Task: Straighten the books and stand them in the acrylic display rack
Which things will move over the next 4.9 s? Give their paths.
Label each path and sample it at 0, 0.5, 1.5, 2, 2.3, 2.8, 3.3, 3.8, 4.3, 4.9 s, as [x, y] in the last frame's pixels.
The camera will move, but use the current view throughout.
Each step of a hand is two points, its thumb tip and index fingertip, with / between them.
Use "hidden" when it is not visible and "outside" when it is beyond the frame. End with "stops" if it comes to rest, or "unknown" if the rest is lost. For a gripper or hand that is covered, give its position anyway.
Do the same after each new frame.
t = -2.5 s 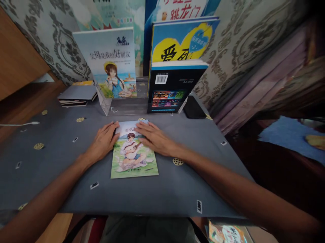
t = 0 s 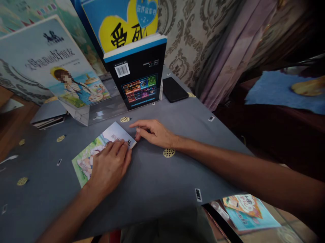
paperback with guitar-playing boy cover: [102, 155] [103, 156] [100, 152] [98, 150] [97, 152] [96, 154] [100, 152] [102, 150] [104, 154] [91, 157]
left hand: [129, 149]/[128, 144] [129, 150]/[130, 146] [92, 173]/[93, 162] [102, 182]/[101, 166] [102, 184]/[104, 169] [95, 184]/[104, 171] [96, 155]/[101, 145] [90, 135]/[92, 130] [88, 134]/[89, 132] [57, 131]/[70, 135]
right hand: [136, 130]/[127, 128] [137, 130]/[127, 129] [126, 133]/[125, 136] [121, 131]/[118, 132] [116, 145]/[110, 146] [110, 170]/[90, 166] [111, 167]/[104, 165] [116, 141]/[115, 127] [114, 150]/[112, 129] [96, 156]/[98, 151]

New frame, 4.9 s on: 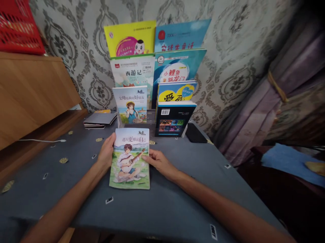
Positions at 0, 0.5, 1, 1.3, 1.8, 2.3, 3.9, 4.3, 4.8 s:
paperback with guitar-playing boy cover: [131, 157] [132, 151] [133, 148] [134, 143] [133, 134] [130, 119] [131, 104] stops
left hand: [119, 132]/[119, 137] [109, 133]/[116, 139] [122, 143]/[122, 144] [123, 144]/[126, 139] [123, 136]/[126, 131] [120, 124]/[122, 117] unknown
right hand: [141, 156]/[134, 156] [147, 156]/[144, 157] [147, 156]/[147, 156] [148, 154]/[147, 153] [146, 142]/[143, 140] [144, 126]/[141, 124] [146, 109]/[143, 100] [144, 113]/[145, 99] [143, 114]/[145, 102]

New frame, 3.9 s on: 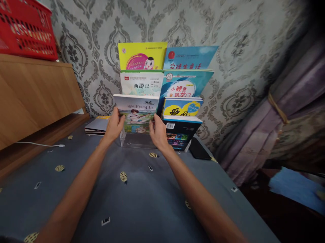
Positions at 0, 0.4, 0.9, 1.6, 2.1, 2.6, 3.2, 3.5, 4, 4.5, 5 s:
plain grey notebook: [98, 124] [98, 124] [98, 124] [98, 124] [102, 124] [101, 126] [99, 128] [96, 133] [94, 145] [109, 174] [123, 191]
right hand: [151, 121]/[148, 112] [148, 124]/[150, 111] [148, 125]/[150, 113] [148, 127]/[150, 116] [138, 155]/[134, 142] [133, 164]/[125, 160] [133, 165]/[126, 163] [132, 165]/[126, 164] [132, 165]/[125, 165] [131, 165]/[125, 162] [134, 174]/[127, 170]

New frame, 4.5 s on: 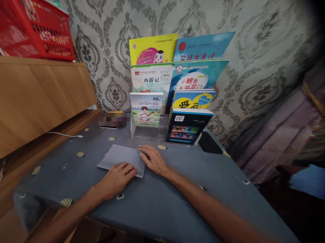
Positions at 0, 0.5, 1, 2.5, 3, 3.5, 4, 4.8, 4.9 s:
plain grey notebook: [122, 160] [135, 175] [136, 175] [136, 174] [139, 175] [135, 169] [139, 163] [146, 167] [148, 173]
left hand: [129, 175]/[136, 173] [143, 188]/[150, 177] [128, 160]/[132, 153] [126, 159]/[128, 156] [131, 187]/[132, 166] [131, 178]/[127, 174] [123, 154]/[122, 163] [131, 150]/[132, 152] [132, 153]/[132, 151]
right hand: [141, 154]/[136, 151] [144, 162]/[138, 159] [144, 163]/[139, 158] [143, 166]/[138, 161] [142, 164]/[137, 160] [144, 160]/[137, 160] [150, 156]/[155, 163] [155, 167]/[154, 167] [156, 172]/[156, 172]

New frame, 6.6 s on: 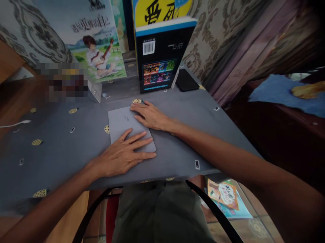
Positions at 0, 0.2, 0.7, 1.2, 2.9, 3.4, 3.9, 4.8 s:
plain grey notebook: [130, 131] [130, 131] [128, 131] [126, 130] [91, 57] outside [55, 1] [85, 38]
left hand: [141, 158]/[155, 156] [132, 147]/[140, 137] [122, 145]/[125, 131] [113, 128]/[111, 117] [78, 79]/[86, 79] [55, 44]/[49, 22] [59, 42]/[54, 24] [75, 57]/[76, 55]
right hand: [135, 116]/[129, 111] [134, 125]/[130, 115] [137, 151]/[132, 133] [141, 142]/[134, 125] [112, 62]/[109, 64] [92, 23]/[82, 18] [96, 25]/[88, 24] [105, 48]/[99, 27]

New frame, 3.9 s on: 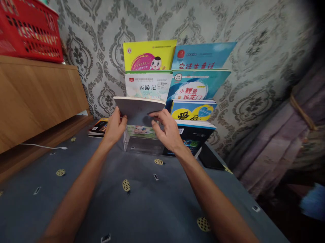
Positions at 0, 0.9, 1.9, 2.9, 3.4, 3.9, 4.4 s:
plain grey notebook: [139, 112] [141, 120] stops
black book with colorful picture grid: [100, 127] [100, 127] [100, 127] [100, 127] [106, 128] [106, 129] [100, 139]
left hand: [125, 116]/[126, 108] [127, 121]/[127, 119] [127, 123]/[129, 120] [126, 122]/[127, 117] [116, 132]/[112, 126] [113, 136]/[113, 131] [105, 149]/[107, 143]
right hand: [153, 121]/[148, 119] [149, 125]/[150, 114] [151, 125]/[152, 114] [155, 122]/[152, 114] [152, 126]/[149, 127] [146, 136]/[142, 135] [144, 143]/[141, 142]

